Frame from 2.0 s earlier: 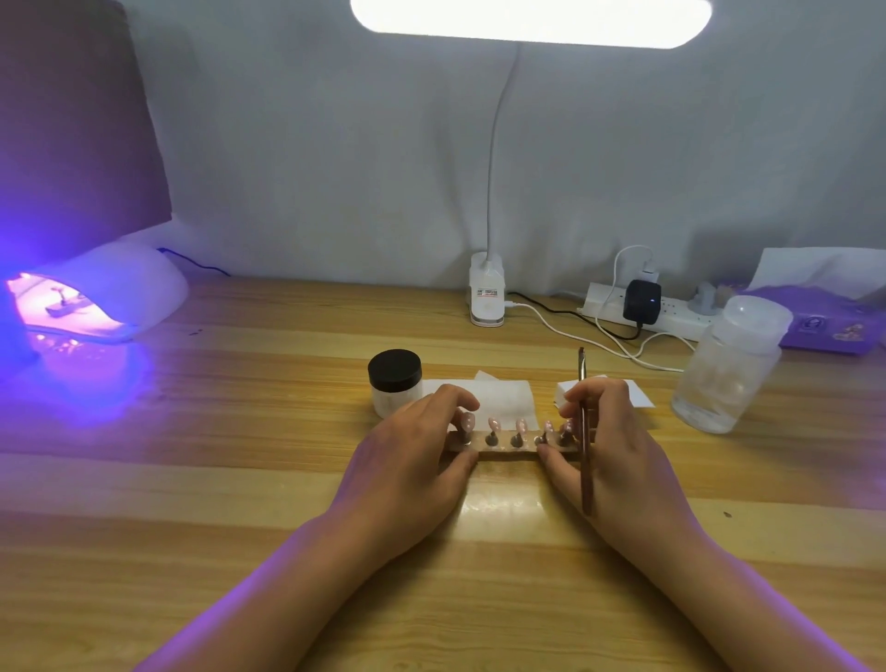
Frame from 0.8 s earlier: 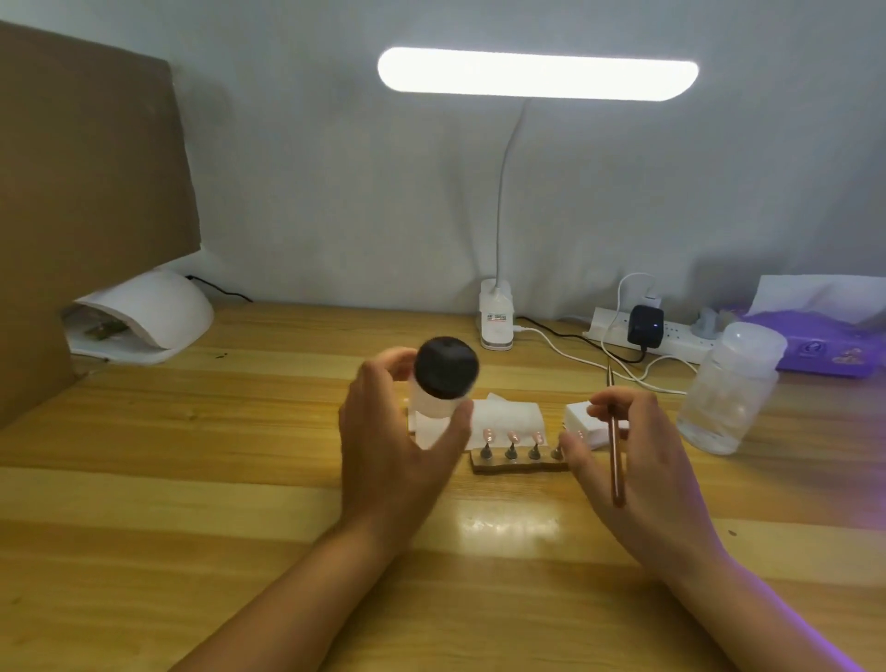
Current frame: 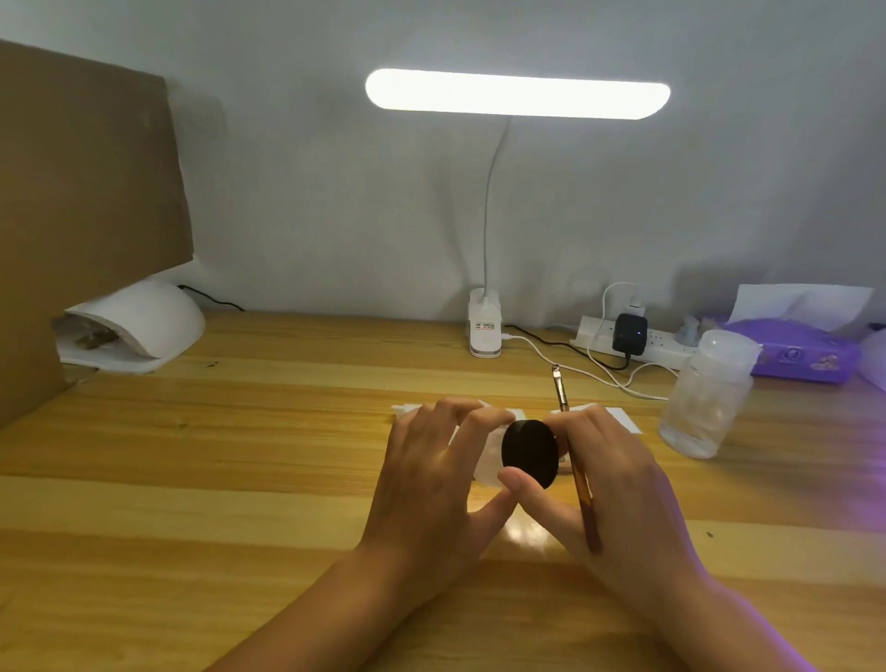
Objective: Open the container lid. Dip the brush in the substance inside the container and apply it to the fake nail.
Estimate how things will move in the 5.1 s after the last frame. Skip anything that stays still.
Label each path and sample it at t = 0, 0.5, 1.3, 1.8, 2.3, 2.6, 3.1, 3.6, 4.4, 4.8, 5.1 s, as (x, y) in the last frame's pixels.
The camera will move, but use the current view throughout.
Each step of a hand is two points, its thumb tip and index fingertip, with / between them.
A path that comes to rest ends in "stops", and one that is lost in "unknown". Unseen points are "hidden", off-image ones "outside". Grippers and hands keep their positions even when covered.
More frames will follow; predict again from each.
brown-handled nail brush: (576, 460) (580, 460) (620, 431) (635, 453) (640, 505) (600, 494) (576, 481) (575, 481) (574, 473) (580, 482) (577, 488)
small frosted gel jar: (494, 454) (500, 462) (490, 446) (491, 449) (499, 460) (505, 466) stops
black round jar lid: (530, 453) (538, 460) (594, 443) (618, 477) (598, 486) stops
left hand: (523, 483)/(506, 416) (535, 501)/(514, 406) (520, 486)/(478, 394) (519, 487)/(478, 412) (534, 498)/(489, 421) (535, 505)/(493, 426) (540, 511)/(496, 433) stops
right hand: (504, 478)/(532, 438) (512, 490)/(536, 430) (572, 483)/(595, 411) (603, 492)/(615, 435) (580, 467)/(579, 437) (544, 487)/(549, 477) (523, 482)/(537, 475) (526, 481)/(535, 470) (533, 484)/(537, 468) stops

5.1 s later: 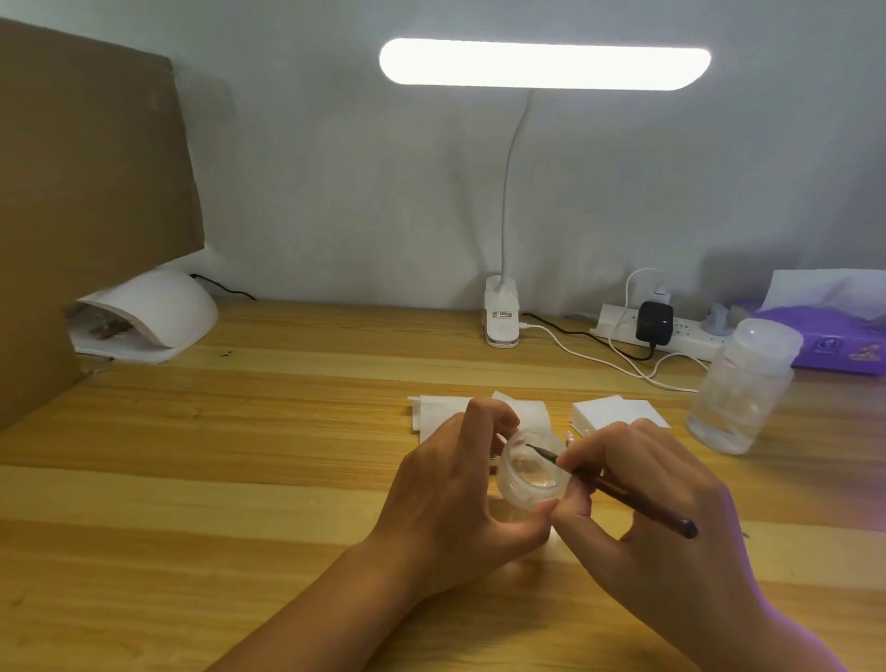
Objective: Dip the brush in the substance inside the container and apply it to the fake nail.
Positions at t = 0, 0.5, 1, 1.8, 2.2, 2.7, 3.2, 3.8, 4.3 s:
brown-handled nail brush: (611, 488) (601, 479) (606, 468) (604, 465) (622, 454) (623, 460) (634, 449) (630, 452) (627, 492)
small frosted gel jar: (532, 468) (532, 475) (531, 473) (532, 474) (537, 476) (537, 475) (539, 476) (535, 471) (398, 404)
left hand: (567, 516)/(522, 421) (566, 520)/(525, 428) (563, 515)/(524, 429) (565, 513)/(525, 430) (567, 517)/(525, 426) (568, 518)/(526, 425) (572, 520)/(526, 424) (568, 517)/(522, 414) (427, 416)/(374, 377)
right hand: (566, 485)/(566, 470) (562, 486)/(562, 471) (565, 482)/(566, 463) (559, 472)/(556, 459) (568, 462)/(568, 453) (570, 474)/(567, 460) (577, 454)/(584, 451) (566, 442)/(590, 452) (566, 452)/(584, 450)

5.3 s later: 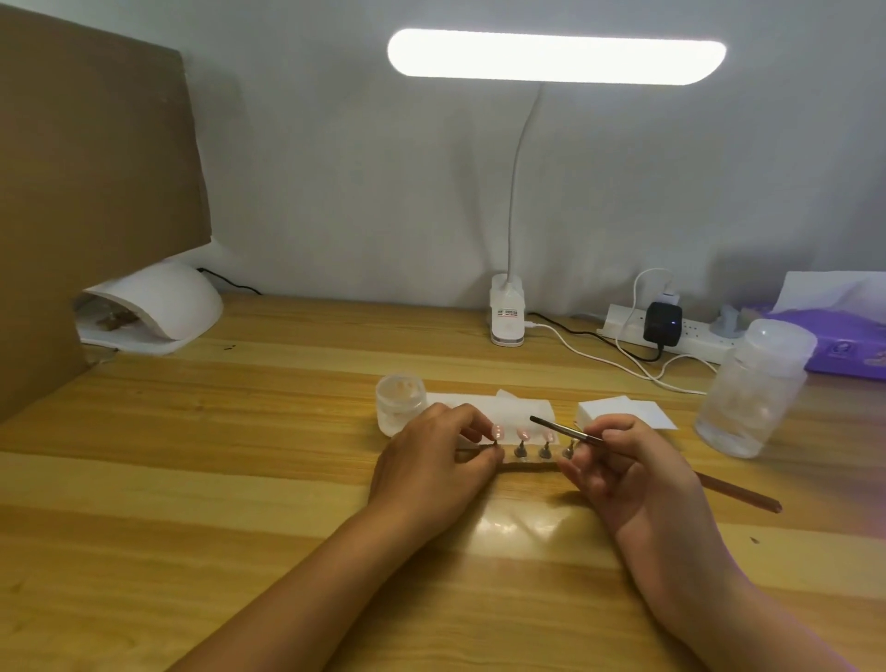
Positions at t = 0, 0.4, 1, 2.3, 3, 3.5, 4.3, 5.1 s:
brown-handled nail brush: (655, 464) (634, 467) (632, 477) (637, 466) (633, 468) (648, 465) stops
pink fake nail on metal stand: (496, 438) (498, 448) (510, 451) (511, 446) (512, 448) (510, 442) stops
left hand: (507, 445)/(499, 434) (500, 446)/(500, 445) (509, 455)/(509, 455) (514, 453)/(509, 452) stops
right hand: (597, 435)/(589, 432) (577, 441)/(556, 434) (558, 454)/(558, 452) (565, 450)/(569, 444) (565, 455)/(567, 456) (574, 451)/(578, 456) stops

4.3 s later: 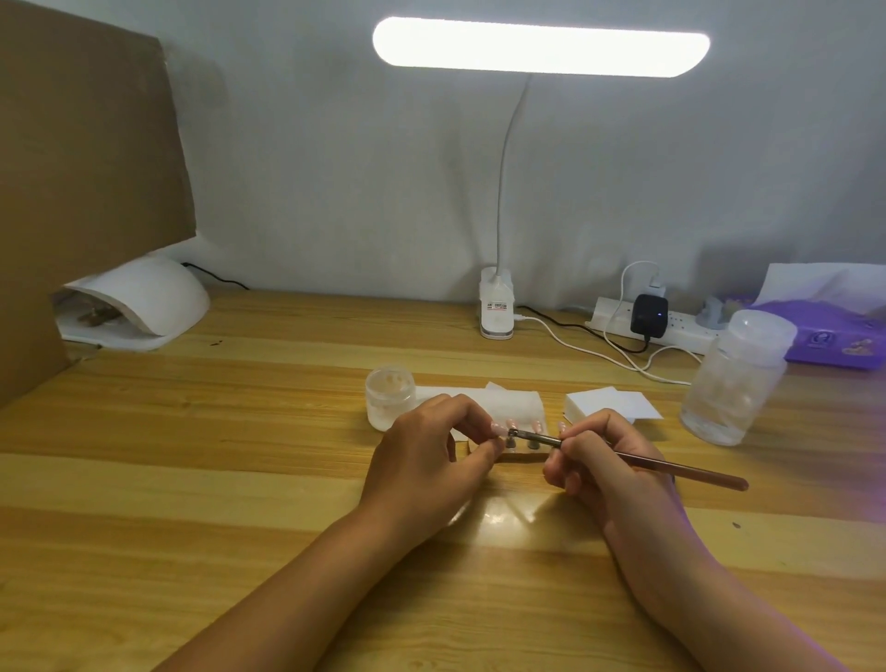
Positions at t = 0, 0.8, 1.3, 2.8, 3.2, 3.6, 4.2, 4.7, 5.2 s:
right hand: (558, 446)/(561, 446) (563, 447)/(564, 448) (547, 441)/(548, 436) (540, 452)/(542, 439) (556, 447)/(558, 447) (557, 422)/(558, 433) (555, 429)/(554, 439) (560, 432)/(561, 437) (545, 435)/(550, 437)

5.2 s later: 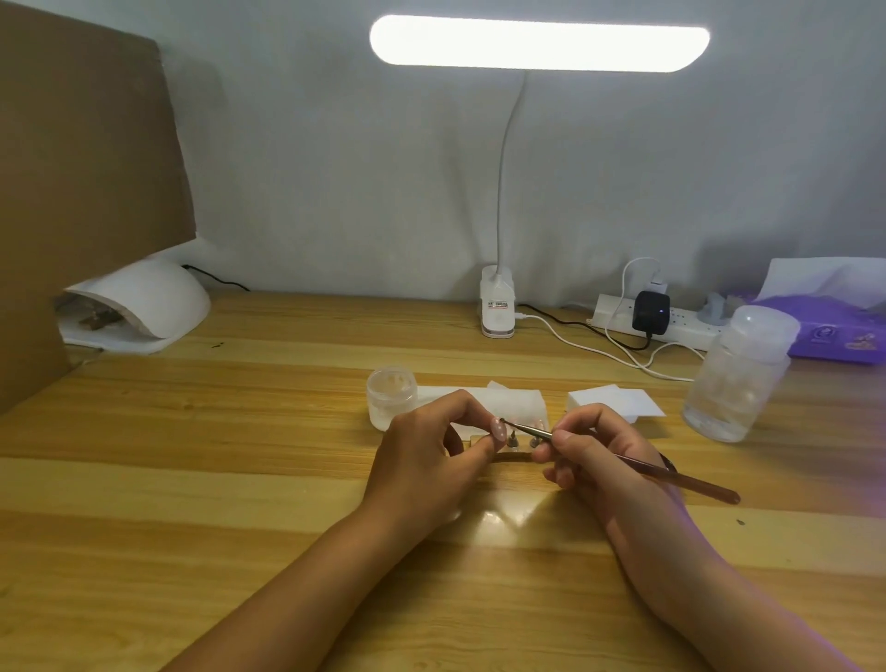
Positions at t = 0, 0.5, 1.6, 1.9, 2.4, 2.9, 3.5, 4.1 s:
brown-handled nail brush: (619, 460) (626, 467) (615, 460) (627, 459) (619, 453) (622, 453) (660, 461) (603, 453)
right hand: (547, 434)/(552, 436) (548, 450)/(554, 452) (545, 441)/(551, 442) (556, 440)/(563, 445) (555, 420)/(552, 427) (558, 423)/(556, 432) (615, 394)/(579, 397) (566, 465)/(599, 401)

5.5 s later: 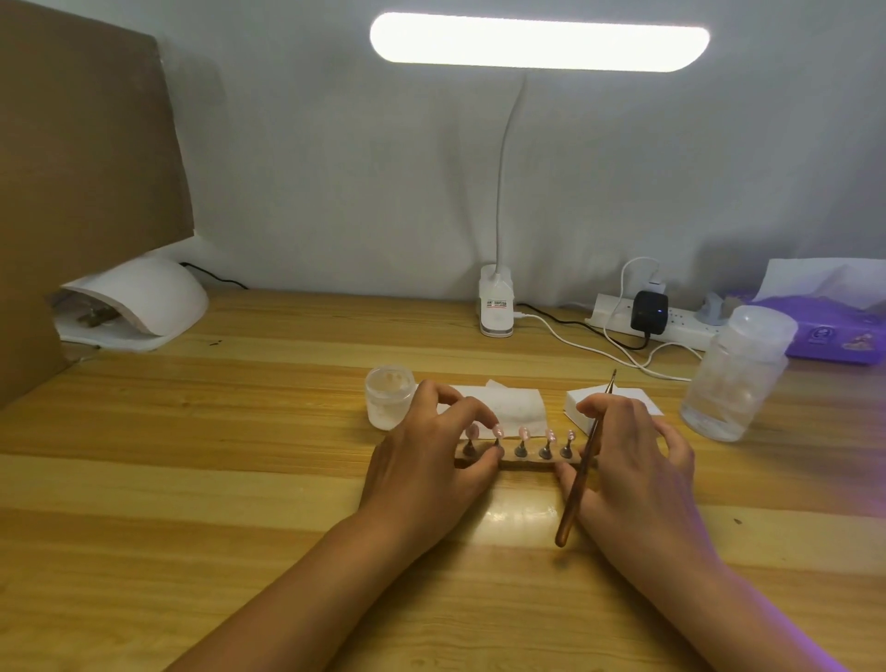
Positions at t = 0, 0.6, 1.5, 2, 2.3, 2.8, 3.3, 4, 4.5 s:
brown-handled nail brush: (587, 457) (584, 459) (604, 512) (596, 509) (589, 506) (594, 515) (597, 501) (600, 497) (608, 505)
pink fake nail on metal stand: (498, 439) (497, 441) (492, 423) (496, 420) stops
left hand: (506, 451)/(499, 425) (503, 450)/(499, 430) (487, 431)/(494, 426) (495, 427)/(500, 422) stops
right hand: (555, 465)/(572, 407) (554, 466)/(571, 412) (549, 442)/(537, 416) (526, 451)/(534, 449) (522, 451)/(530, 448) (532, 462)/(533, 459) (536, 455)/(546, 434) (536, 447)/(541, 449) (546, 455)/(548, 456)

